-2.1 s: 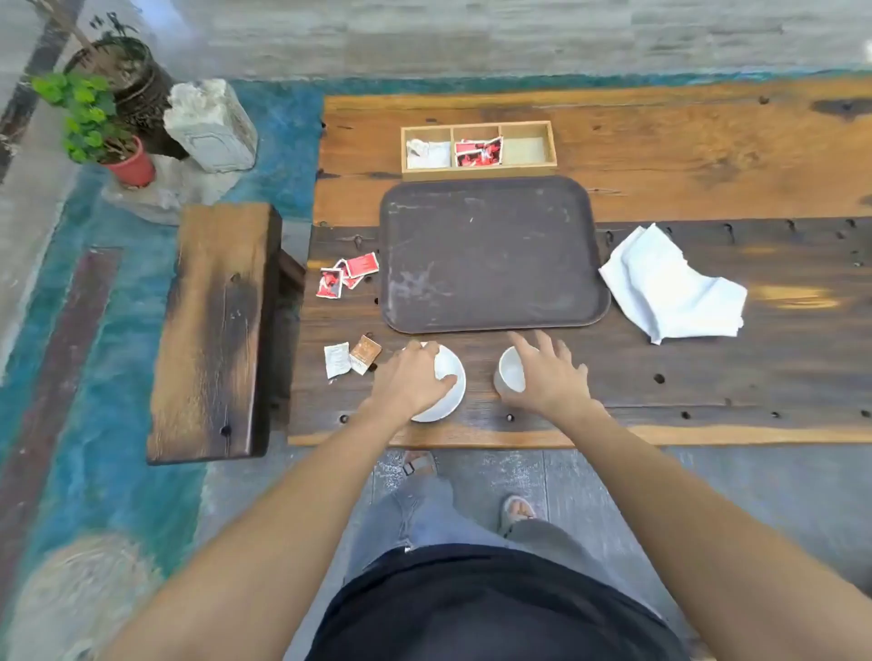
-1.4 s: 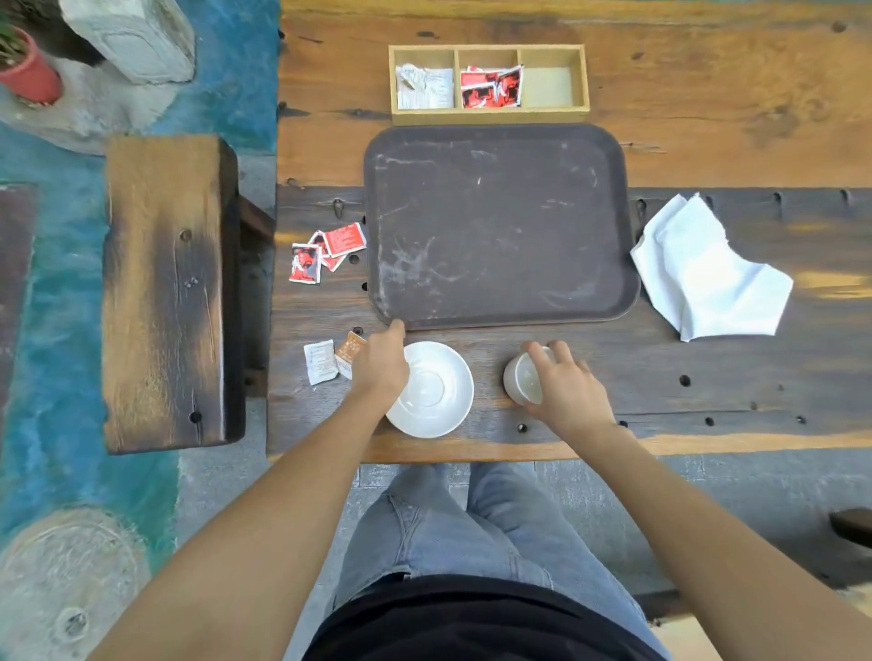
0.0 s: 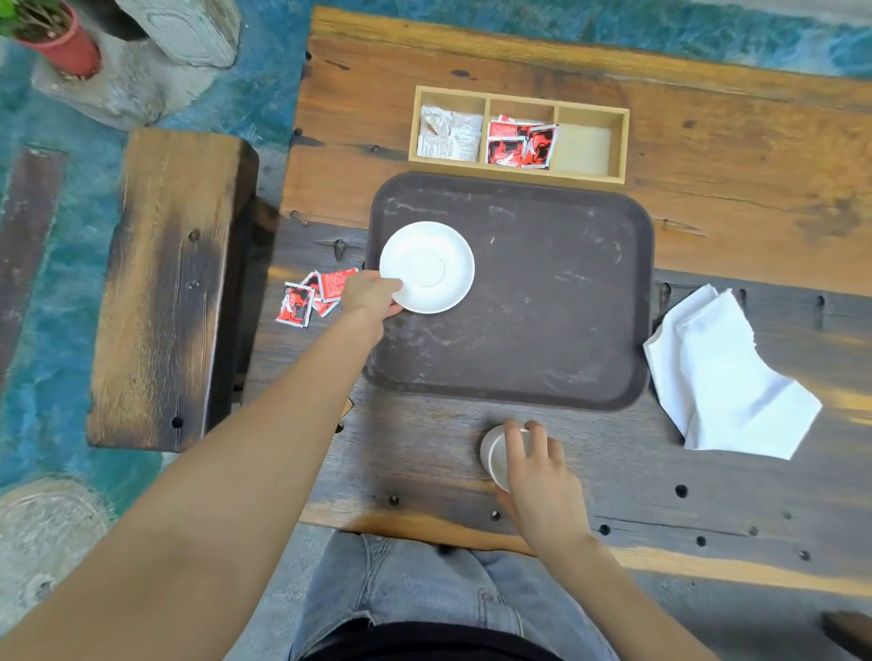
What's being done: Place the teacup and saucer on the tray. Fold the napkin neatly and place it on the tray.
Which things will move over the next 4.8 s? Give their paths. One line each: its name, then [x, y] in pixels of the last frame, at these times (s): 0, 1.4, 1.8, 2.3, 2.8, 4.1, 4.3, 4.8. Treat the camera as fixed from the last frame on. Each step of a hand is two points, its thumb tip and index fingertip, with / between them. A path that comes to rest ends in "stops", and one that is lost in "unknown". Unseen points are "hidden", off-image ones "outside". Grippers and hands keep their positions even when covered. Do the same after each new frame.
white teacup: [510, 457] [419, 252] stops
white cloth napkin: [725, 377] [725, 377] [725, 377] [725, 377] [726, 375] [671, 387] [795, 452] [864, 321]
left hand: [397, 288]/[391, 281] [392, 385]/[414, 343] [391, 388]/[416, 344] [444, 373]/[461, 345] [581, 386]/[600, 365] [831, 374]/[812, 364] [760, 373]/[666, 333] unknown
right hand: [502, 501]/[512, 427] [403, 286]/[416, 227] [402, 284]/[420, 222] [574, 343]/[600, 317] [714, 416]/[711, 415] [785, 401]/[824, 447] outside outside

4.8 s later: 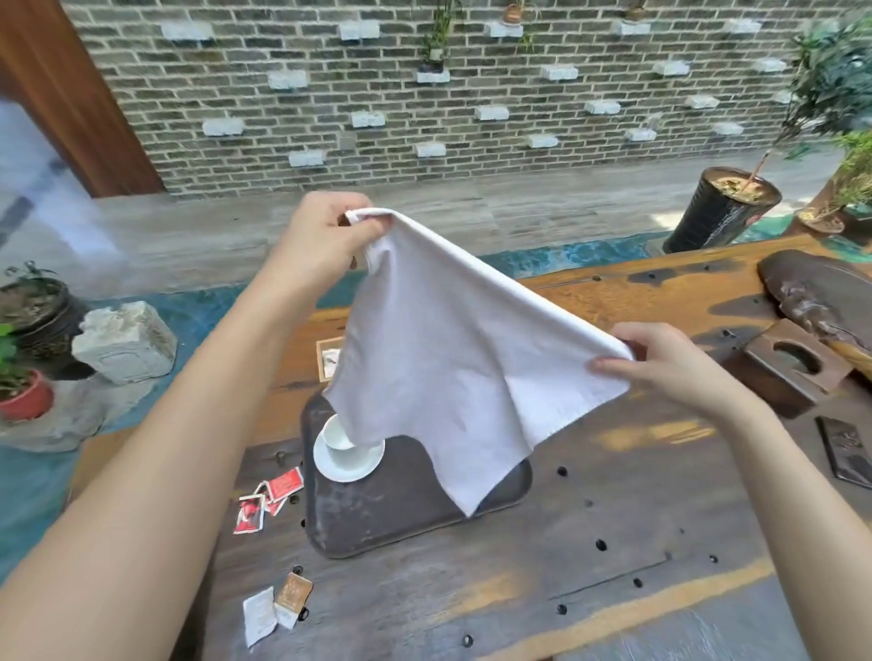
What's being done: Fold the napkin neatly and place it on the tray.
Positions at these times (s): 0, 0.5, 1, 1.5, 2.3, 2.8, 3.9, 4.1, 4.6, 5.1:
white cloth napkin: [463, 357] [498, 330] [547, 325] [526, 457] [487, 471] [487, 472] [497, 473] [491, 447] [479, 385] [477, 451]
left hand: [383, 221]/[368, 245] [369, 279]/[361, 271] [413, 333]/[406, 337] [420, 480]/[419, 482] [382, 457]/[384, 450] [413, 441]/[411, 429] [464, 437]/[470, 431] [457, 423]/[458, 412] [433, 391]/[433, 374] [441, 513]/[439, 507]
right hand: [590, 365]/[631, 369] [610, 276]/[611, 275] [657, 298]/[641, 305] [628, 443]/[639, 459] [561, 426]/[570, 432] [567, 430]/[566, 427] [522, 506]/[519, 510] [540, 469]/[547, 469] [523, 371]/[518, 358] [542, 491]/[536, 489]

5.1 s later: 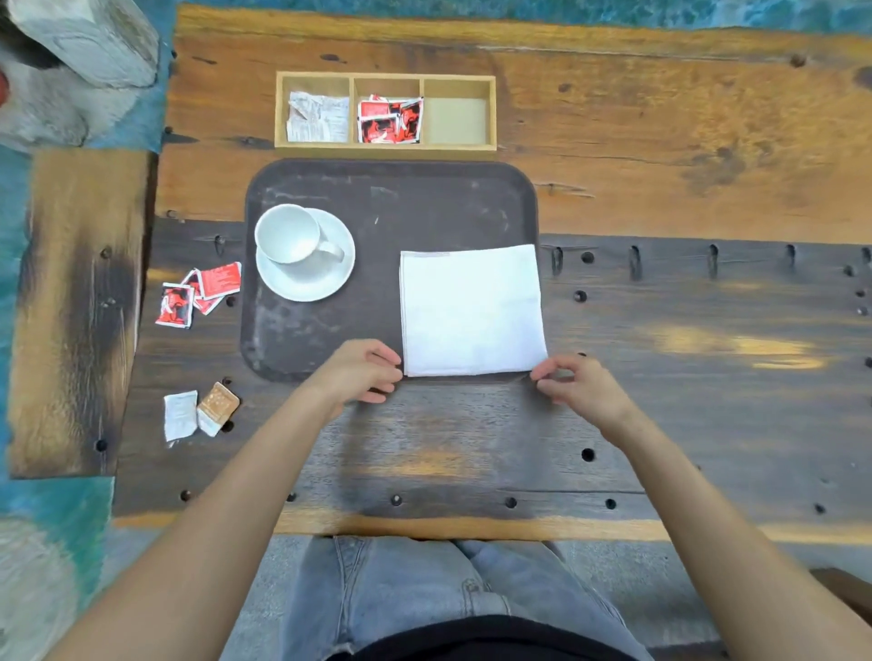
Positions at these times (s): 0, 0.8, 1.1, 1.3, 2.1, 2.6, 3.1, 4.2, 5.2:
white cloth napkin: [471, 311] [473, 309] [484, 316] [484, 326] [475, 263] [468, 333] [457, 301] [458, 312] [475, 249]
left hand: [398, 376]/[400, 366] [421, 325]/[409, 319] [428, 329]/[420, 317] [425, 334]/[423, 321] [405, 287]/[409, 297] [408, 348]/[393, 320] [445, 298]/[449, 293] [425, 344]/[423, 310] [443, 250]/[441, 224]
right hand: [541, 384]/[534, 381] [537, 318]/[546, 322] [542, 344]/[548, 334] [544, 365]/[540, 350] [542, 281]/[540, 285] [530, 335]/[534, 307] [507, 263]/[513, 244] [472, 324]/[492, 323] [505, 234]/[507, 236]

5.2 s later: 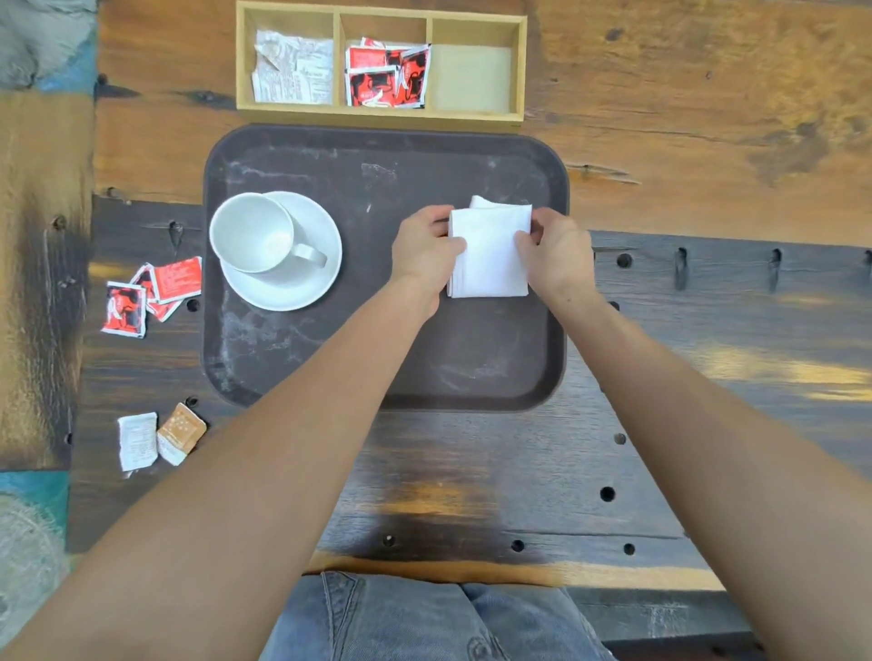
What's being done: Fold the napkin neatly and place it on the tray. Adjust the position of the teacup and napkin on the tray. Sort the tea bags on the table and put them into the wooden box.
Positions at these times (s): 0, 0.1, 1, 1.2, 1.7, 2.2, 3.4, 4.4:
white saucer: [281, 252] [281, 252] [281, 252] [281, 252] [284, 252] [321, 224] stops
white teacup: [253, 233] [253, 233] [253, 233] [253, 233] [261, 232] [309, 199] stops
white cloth napkin: [489, 249] [487, 241] [502, 228] stops
white and brown tea bags: [161, 438] [161, 438] [161, 438] [161, 438] [161, 438] [161, 438] [196, 425] [154, 381]
left hand: [449, 252]/[448, 216] [451, 245]/[452, 204] [406, 294]/[394, 283] [309, 334]/[299, 322] [261, 299]/[237, 261] [291, 272]/[275, 229] [126, 428]/[114, 406] [78, 388]/[109, 378]
right hand: [528, 232]/[529, 233] [528, 219]/[527, 222] [425, 251]/[428, 227] [325, 273]/[329, 220] [333, 253]/[295, 204] [377, 229]/[340, 174] [279, 337]/[247, 311] [104, 387]/[110, 395]

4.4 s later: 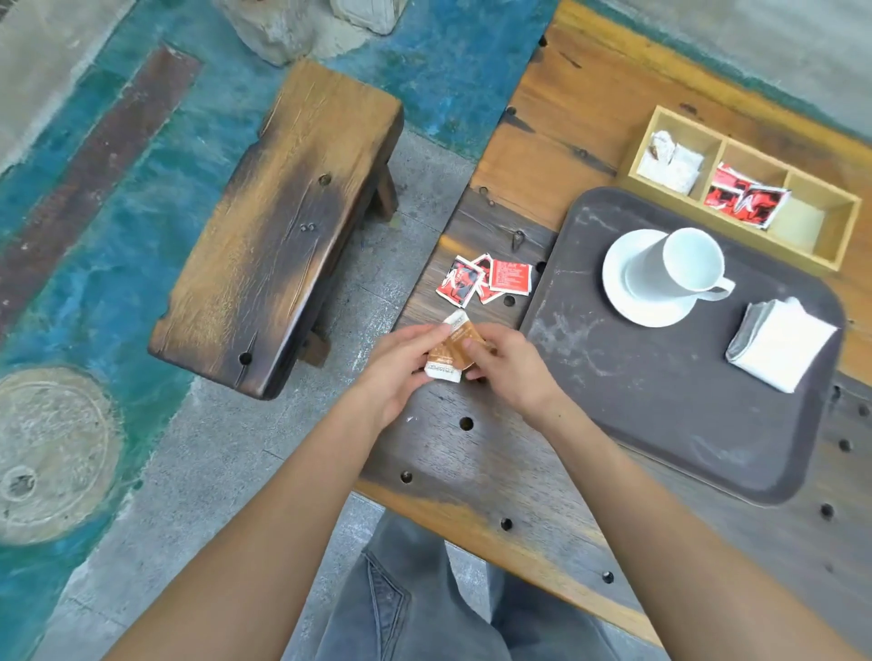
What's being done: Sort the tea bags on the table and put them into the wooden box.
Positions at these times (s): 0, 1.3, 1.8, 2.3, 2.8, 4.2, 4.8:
white and brown tea bags: [452, 348] [425, 338] [424, 337] [423, 334] [575, 211] [693, 170] [693, 170]
red tea bag packets: [484, 279] [474, 265] [476, 277] [496, 279] [729, 198] stops
left hand: [451, 334]/[450, 333] [426, 338]/[420, 323] [429, 338]/[422, 323] [428, 333]/[419, 317] [584, 211]/[576, 192] [667, 159]/[686, 132] [670, 161]/[685, 150]
right hand: [469, 341]/[459, 349] [489, 255]/[488, 233] [488, 267]/[491, 276] [508, 278]/[514, 255] [738, 198]/[745, 188] [781, 202]/[786, 191] [780, 187]/[771, 177]

